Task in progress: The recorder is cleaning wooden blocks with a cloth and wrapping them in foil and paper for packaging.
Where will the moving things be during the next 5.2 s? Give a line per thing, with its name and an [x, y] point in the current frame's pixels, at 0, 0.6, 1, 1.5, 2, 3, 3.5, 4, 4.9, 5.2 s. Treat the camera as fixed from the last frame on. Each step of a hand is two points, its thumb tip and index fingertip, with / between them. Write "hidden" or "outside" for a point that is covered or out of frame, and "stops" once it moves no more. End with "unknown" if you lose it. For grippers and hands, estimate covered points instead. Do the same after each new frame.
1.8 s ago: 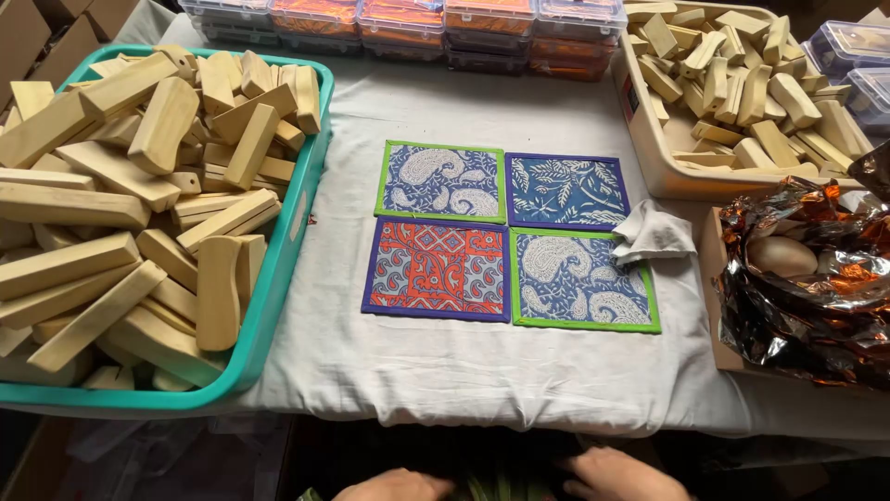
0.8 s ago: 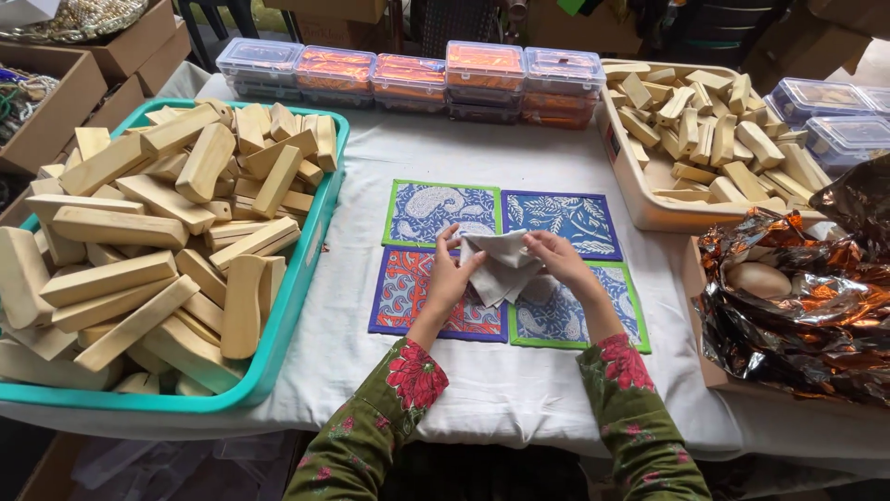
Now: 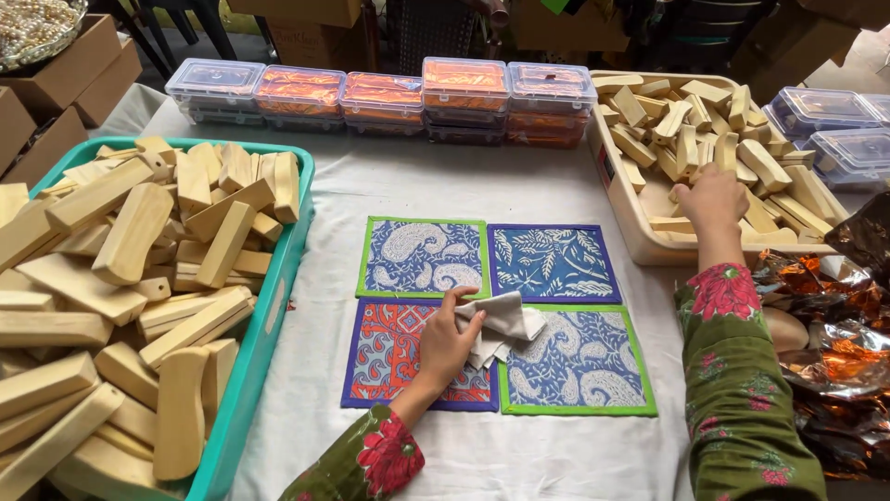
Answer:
white cleaning cloth: [501, 324] [495, 325] [496, 327] [490, 328] [484, 328] [508, 306] [521, 298] [559, 277] [512, 299] [504, 314]
pale wooden block: hidden [712, 169] [695, 173] [641, 147] [487, 273] [493, 278] [496, 281] [488, 281] [493, 267] [494, 263]
pale wooden block: hidden hidden hidden [643, 152] [490, 281] [499, 289] [504, 293] [500, 297] hidden hidden
left hand: [483, 315]/[470, 290] [476, 320]/[471, 302] [475, 320]/[470, 303] [473, 317]/[467, 299] [462, 317]/[451, 315] [483, 316]/[475, 296] [488, 318]/[475, 282] [499, 315]/[490, 296] [514, 340]/[505, 300] [495, 324]/[461, 272]
right hand: [672, 190]/[700, 179] [687, 225]/[739, 205] [681, 203]/[703, 178] [648, 134]/[665, 124] [501, 260]/[519, 243] [520, 294]/[529, 276] [513, 304]/[512, 290] [603, 272]/[571, 249] [524, 281]/[517, 266] [507, 292]/[500, 274]

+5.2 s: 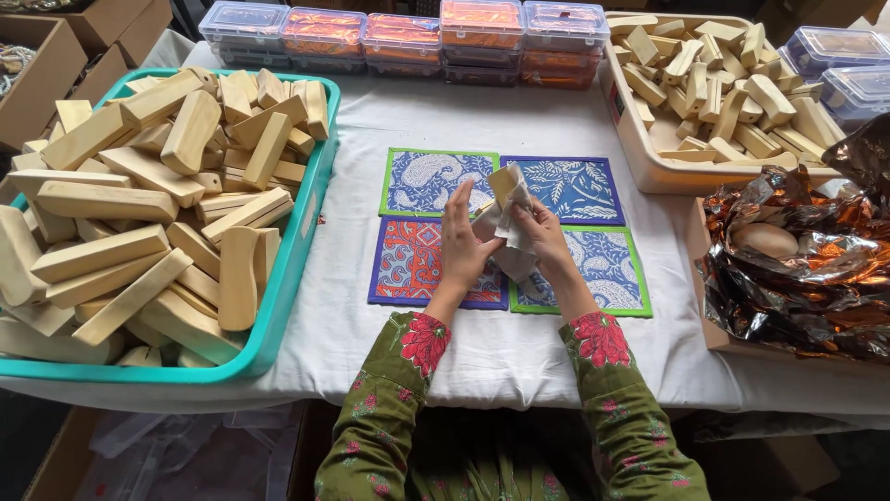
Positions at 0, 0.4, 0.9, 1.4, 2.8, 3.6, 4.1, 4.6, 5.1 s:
white cleaning cloth: [512, 230] [528, 225] [527, 197] [511, 239] [506, 217] [539, 194] [501, 200] [513, 201] [536, 190]
pale wooden block: [503, 185] [506, 198] [532, 224] [504, 200] hidden [535, 230] [521, 224] [507, 218] [534, 229]
pale wooden block: hidden [505, 211] [490, 209] [484, 212] [481, 197] [491, 203] [484, 207] [477, 211] [492, 209]
left hand: [504, 234]/[473, 181] [486, 212]/[488, 197] [528, 249]/[522, 226] [500, 230]/[472, 184] [501, 231]/[464, 187] [518, 248]/[513, 230] [498, 228]/[461, 193] [468, 217]/[466, 201] [534, 241]/[526, 214]
right hand: [515, 208]/[509, 194] [540, 195]/[531, 194] [555, 199]/[534, 191] [512, 213]/[502, 210] [512, 208]/[501, 203] [551, 196]/[542, 191] [516, 208]/[519, 188] [530, 205]/[524, 184] [565, 193]/[555, 172]

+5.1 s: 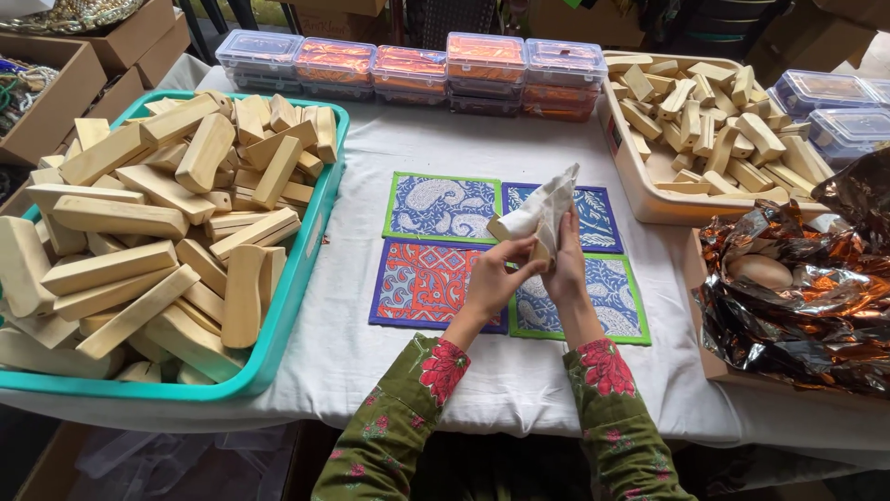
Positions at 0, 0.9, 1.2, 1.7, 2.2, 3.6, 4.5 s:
white cleaning cloth: [542, 213] [562, 219] [513, 206] [512, 229] [581, 202] [650, 245] [650, 245]
pale wooden block: [540, 250] [561, 258] [530, 243] [489, 216] [519, 228] [476, 214] [509, 227]
pale wooden block: [499, 230] [505, 235] [498, 232] [486, 226] [511, 254] [514, 238] [511, 254]
left hand: [540, 261]/[533, 235] [540, 271]/[546, 250] [542, 281]/[525, 223] [518, 255]/[476, 202] [509, 244]/[504, 227] [457, 225]/[460, 214] [493, 240]/[482, 212]
right hand: [570, 216]/[561, 196] [589, 217]/[576, 213] [546, 223]/[531, 210] [528, 226]/[523, 215] [601, 216]/[598, 203] [527, 249]/[531, 222] [530, 254]/[539, 216]

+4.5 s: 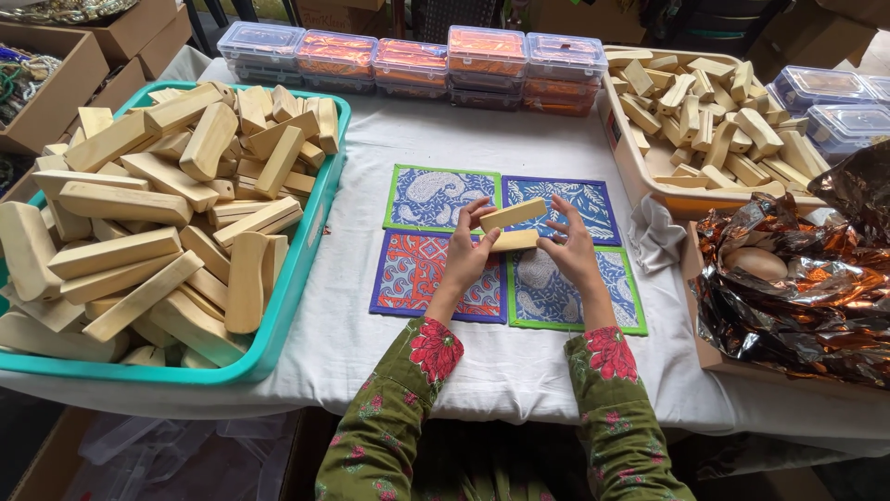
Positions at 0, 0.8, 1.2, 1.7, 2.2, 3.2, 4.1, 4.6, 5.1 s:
pale wooden block: [513, 214] [514, 231] [514, 229] [515, 232] [516, 234] stops
copper and silver foil sheet: hidden hidden hidden hidden hidden [858, 175] [742, 67] [500, 133] [508, 175]
left hand: [497, 227]/[487, 199] [494, 248]/[497, 219] [493, 247]/[499, 215] [497, 246]/[497, 213] [500, 245]/[493, 209] [498, 246]/[493, 215] [506, 242]/[494, 215] [494, 225]/[462, 188] [474, 218]/[426, 178]
right hand: [534, 242]/[543, 205] [528, 253]/[527, 223] [528, 249]/[528, 221] [528, 249]/[528, 220] [624, 212]/[644, 175] [825, 230]/[832, 233] [808, 136]/[811, 133] [564, 210]/[565, 211] [574, 229]/[576, 231]

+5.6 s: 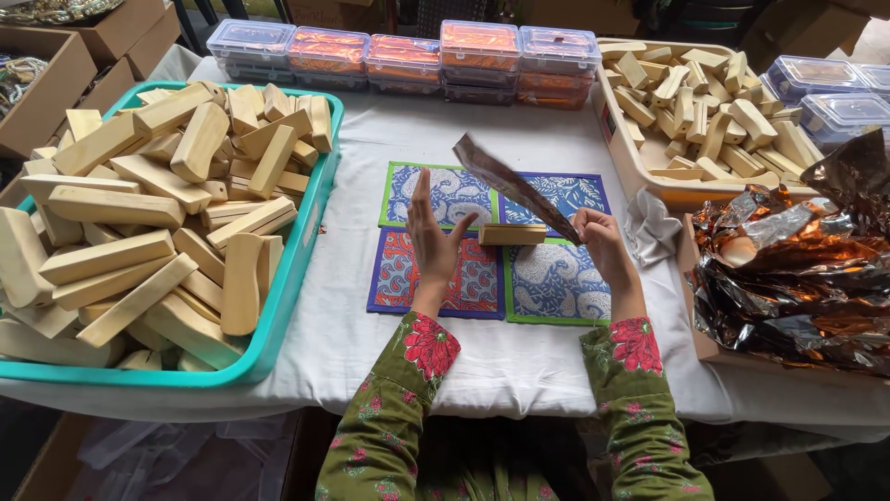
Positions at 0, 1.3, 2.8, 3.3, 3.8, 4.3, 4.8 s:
pale wooden block: [512, 231] [510, 233] [525, 235] [524, 251] [525, 250] [522, 248] [514, 246]
pale wooden block: [512, 239] [510, 241] [524, 243] [524, 259] [525, 258] [522, 256] [514, 253]
copper and silver foil sheet: [515, 188] [465, 175] [510, 197] [512, 207] [520, 213] [506, 199] [504, 201]
left hand: [478, 213]/[429, 172] [466, 213]/[453, 180] [497, 260]/[490, 229] [474, 236]/[471, 218] [483, 224]/[487, 214] [488, 254]/[492, 226] [508, 260]/[502, 231]
right hand: [582, 233]/[586, 236] [514, 255]/[513, 219] [531, 257]/[530, 232] [531, 269]/[525, 242] [532, 270]/[525, 245] [530, 268]/[526, 241] [519, 267]/[516, 241]

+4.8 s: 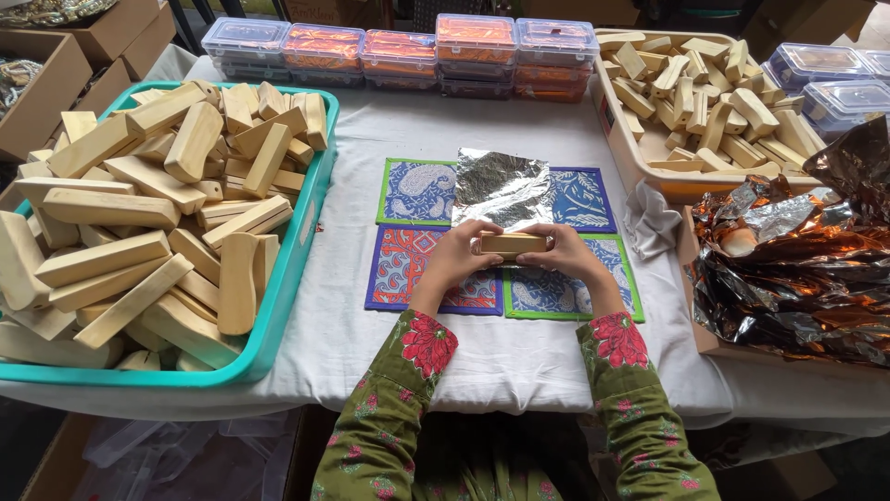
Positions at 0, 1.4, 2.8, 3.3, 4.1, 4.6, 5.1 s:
left hand: [506, 255]/[500, 225] [494, 260]/[491, 219] [507, 250]/[499, 244] [498, 254]/[496, 231] [515, 262]/[510, 240] [505, 261]/[506, 235] [506, 257]/[502, 234]
right hand: [518, 261]/[515, 235] [520, 262]/[517, 227] [514, 267]/[515, 219] [522, 259]/[516, 228] [525, 255]/[532, 241] [526, 239]/[527, 217] [524, 263]/[513, 234]

